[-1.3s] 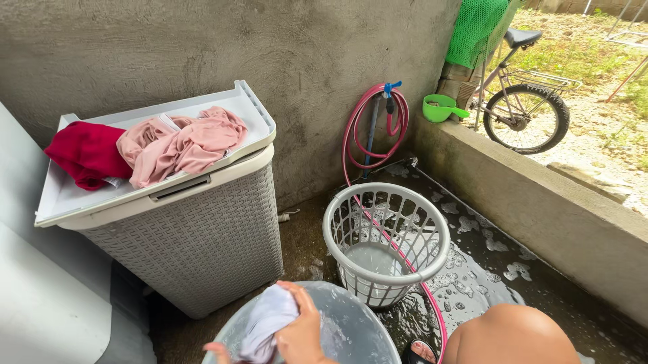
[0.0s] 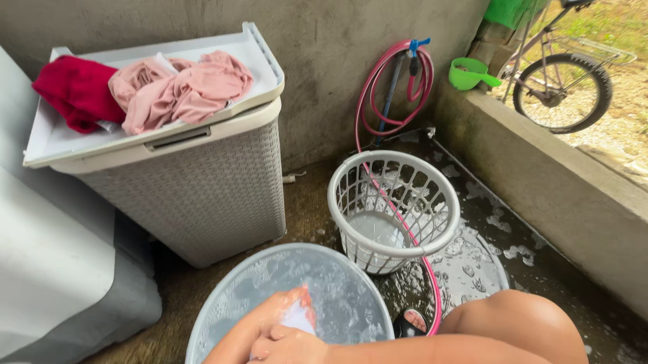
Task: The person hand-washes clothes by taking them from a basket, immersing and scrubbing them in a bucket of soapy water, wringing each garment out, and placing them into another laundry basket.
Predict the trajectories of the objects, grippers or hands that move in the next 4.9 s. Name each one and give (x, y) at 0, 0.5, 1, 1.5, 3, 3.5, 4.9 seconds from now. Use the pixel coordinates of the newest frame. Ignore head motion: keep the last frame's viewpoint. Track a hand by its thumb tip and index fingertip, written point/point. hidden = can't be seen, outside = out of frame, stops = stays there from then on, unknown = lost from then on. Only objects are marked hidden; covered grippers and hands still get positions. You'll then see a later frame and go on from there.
pale lavender garment: (297, 318) (317, 354) (123, 324) outside stops
small white garment with black trim: hidden hidden hidden hidden (351, 283) (349, 290) (316, 311)
left hand: (305, 288)/(305, 304) (329, 307)/(326, 330) (76, 292)/(76, 299) (261, 329)/(249, 330) (315, 312)/(321, 320) (332, 316)/(322, 312) (287, 311)/(303, 298)
right hand: outside/(271, 360) outside (338, 250)/(338, 238) (379, 328)/(367, 325) (342, 275)/(347, 282) (344, 295)/(343, 294) (270, 317)/(282, 321)

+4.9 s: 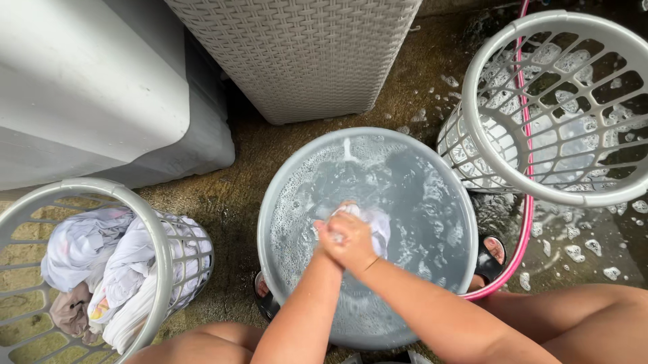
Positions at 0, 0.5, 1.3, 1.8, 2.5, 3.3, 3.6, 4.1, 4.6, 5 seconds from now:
small white garment with black trim: (371, 229) (346, 224) (390, 198) (362, 202) (372, 213) (333, 218) (31, 289) (41, 312) stops
empty gray plastic laundry basket: (547, 116) (547, 116) (547, 116) (547, 116) (547, 116) (547, 116) (547, 116) (555, 115) (536, 104) (566, 59)
left hand: (335, 211)/(355, 203) (335, 239)/(325, 223) (430, 232)/(389, 172) (343, 176)/(335, 158) (389, 154)/(388, 184) (330, 164)/(327, 181) (153, 217)/(82, 185) (269, 232)/(247, 218) (269, 230)/(255, 219) (269, 231)/(254, 219)
right hand: (322, 227)/(334, 234) (364, 231)/(365, 219) (390, 183)/(378, 179) (396, 182)/(381, 182) (337, 287)/(365, 293) (339, 264)/(338, 257) (437, 225)/(435, 223) (531, 187)/(515, 174) (531, 114)/(558, 105) (511, 119)/(519, 97)

